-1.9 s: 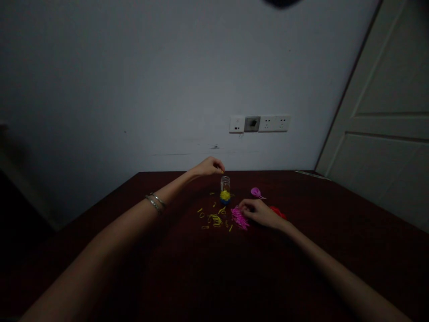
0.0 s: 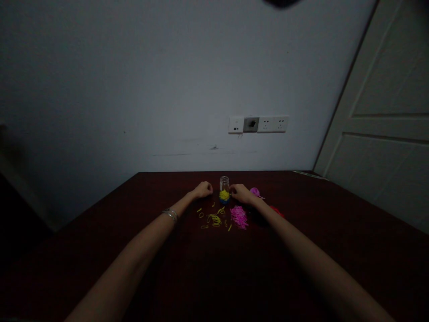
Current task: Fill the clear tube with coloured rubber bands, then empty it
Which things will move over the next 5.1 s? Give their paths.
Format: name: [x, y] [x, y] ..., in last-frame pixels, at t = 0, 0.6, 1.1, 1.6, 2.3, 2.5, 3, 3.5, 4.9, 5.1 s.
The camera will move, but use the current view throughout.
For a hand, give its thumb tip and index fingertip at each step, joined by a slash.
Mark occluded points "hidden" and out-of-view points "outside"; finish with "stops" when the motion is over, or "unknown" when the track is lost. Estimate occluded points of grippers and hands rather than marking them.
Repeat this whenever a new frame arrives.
bunch of yellow rubber bands: [215, 219] [215, 219] [215, 219] [215, 219] [215, 219] [214, 218] [215, 216] [221, 174] hidden hidden
left hand: [210, 193]/[212, 194] [225, 171]/[226, 171] [225, 174]/[226, 174] [222, 177]/[222, 177] [203, 223]/[208, 211] [206, 227]/[211, 216] [203, 204]/[204, 202] [199, 184]/[201, 182] [197, 189]/[200, 189] [197, 190]/[200, 190]
right hand: [234, 194]/[228, 193] [231, 173]/[227, 171] [227, 172]/[224, 169] [229, 174]/[225, 171] [219, 230]/[214, 219] [218, 222]/[213, 218] [221, 217]/[216, 219] [221, 177]/[221, 178] [225, 175]/[225, 175] [226, 174]/[226, 175]

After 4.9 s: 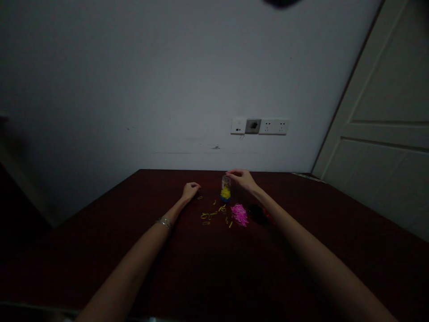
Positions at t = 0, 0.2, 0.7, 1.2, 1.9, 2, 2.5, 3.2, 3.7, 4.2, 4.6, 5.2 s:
bunch of yellow rubber bands: [206, 217] [206, 217] [206, 217] [206, 217] [207, 219] [208, 218] [209, 216] [213, 206] [230, 171] [227, 173] [227, 179] hidden
left hand: [198, 188]/[201, 188] [198, 188]/[201, 188] [203, 198]/[205, 197] [198, 202]/[198, 201] [209, 219]/[208, 217] [208, 226]/[208, 218] [204, 219]/[208, 219] [208, 207]/[210, 208] [230, 170]/[231, 171] [226, 174]/[226, 174] [226, 177]/[226, 177] [206, 178]/[208, 181]
right hand: [227, 175]/[226, 175] [228, 173]/[227, 175] [238, 209]/[230, 208] [235, 221]/[226, 222] [231, 214]/[226, 215] [231, 210]/[225, 210] [225, 212]/[220, 212] [222, 211]/[222, 214] stops

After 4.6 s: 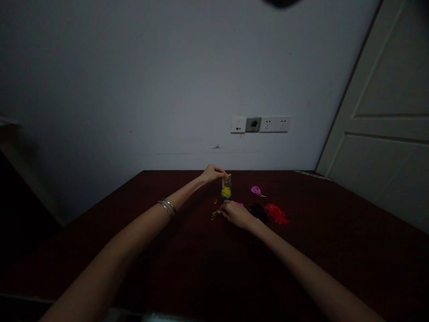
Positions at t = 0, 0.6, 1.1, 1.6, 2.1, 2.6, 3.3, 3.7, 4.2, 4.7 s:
bunch of yellow rubber bands: [219, 212] [219, 211] [219, 212] [218, 199] [226, 173] [227, 176] hidden hidden hidden hidden
left hand: [227, 176]/[227, 176] [207, 177]/[209, 181] [204, 182]/[206, 186] [201, 181]/[203, 185] [201, 180]/[203, 185] [202, 180]/[204, 185] [212, 194]/[210, 194] [219, 204]/[217, 201] [212, 201]/[215, 203] [226, 168]/[226, 168]
right hand: [223, 212]/[221, 215] [223, 212]/[224, 215] [222, 211]/[223, 212] [221, 201]/[220, 202] [227, 170]/[228, 173] [228, 174]/[229, 176] [231, 184]/[230, 186] [229, 211]/[226, 210] stops

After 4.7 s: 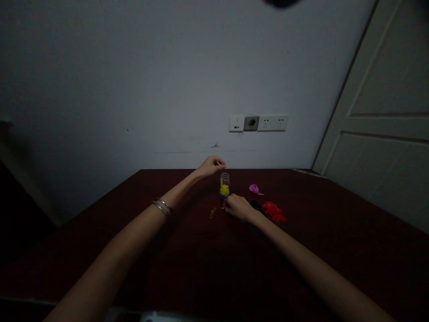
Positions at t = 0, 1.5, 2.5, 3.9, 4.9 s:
small pinch of yellow rubber bands: [214, 210] [214, 210] hidden [212, 189] [225, 171]
left hand: [225, 167]/[225, 167] [198, 185]/[200, 186] [197, 186]/[200, 186] [198, 187]/[201, 189] [209, 211]/[207, 209]
right hand: [228, 208]/[226, 209] [228, 172]/[226, 173] [209, 218]/[208, 207] [217, 190]/[216, 190] [230, 171]/[226, 173]

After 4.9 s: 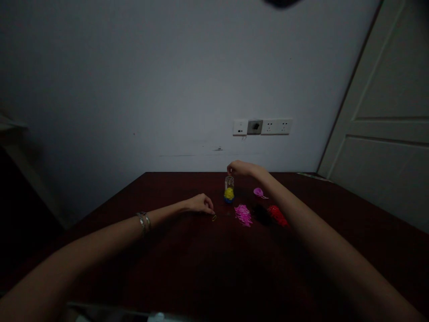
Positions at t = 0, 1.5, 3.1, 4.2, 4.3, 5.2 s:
small pinch of pink rubber bands: hidden hidden hidden [247, 215] [247, 215] [245, 195]
left hand: [214, 215]/[212, 212] [228, 174]/[229, 174] [205, 180]/[208, 185] [207, 184]/[210, 187] stops
right hand: [234, 175]/[230, 177] [269, 206]/[268, 210] [248, 220]/[248, 220] [247, 218]/[248, 221] [247, 217]/[248, 221] [245, 192]/[243, 194]

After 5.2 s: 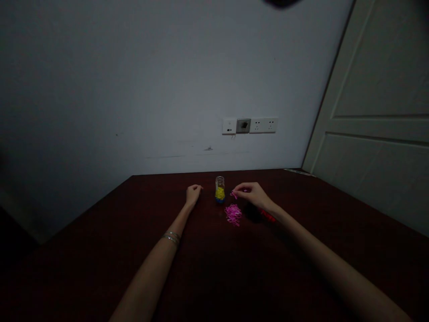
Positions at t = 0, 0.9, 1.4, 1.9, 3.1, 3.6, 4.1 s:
small pinch of pink rubber bands: [235, 195] [220, 174] [221, 187] stops
left hand: [200, 187]/[203, 190] [202, 189]/[205, 192] [202, 190]/[206, 192] [195, 185]/[197, 188] [235, 228]/[231, 216] [232, 219]/[232, 220] [234, 210]/[237, 211]
right hand: [235, 192]/[234, 194] [219, 174]/[220, 174] [220, 176]/[218, 175] [228, 173]/[227, 173] [240, 172]/[238, 167] [240, 172]/[237, 168] [239, 173]/[238, 171]

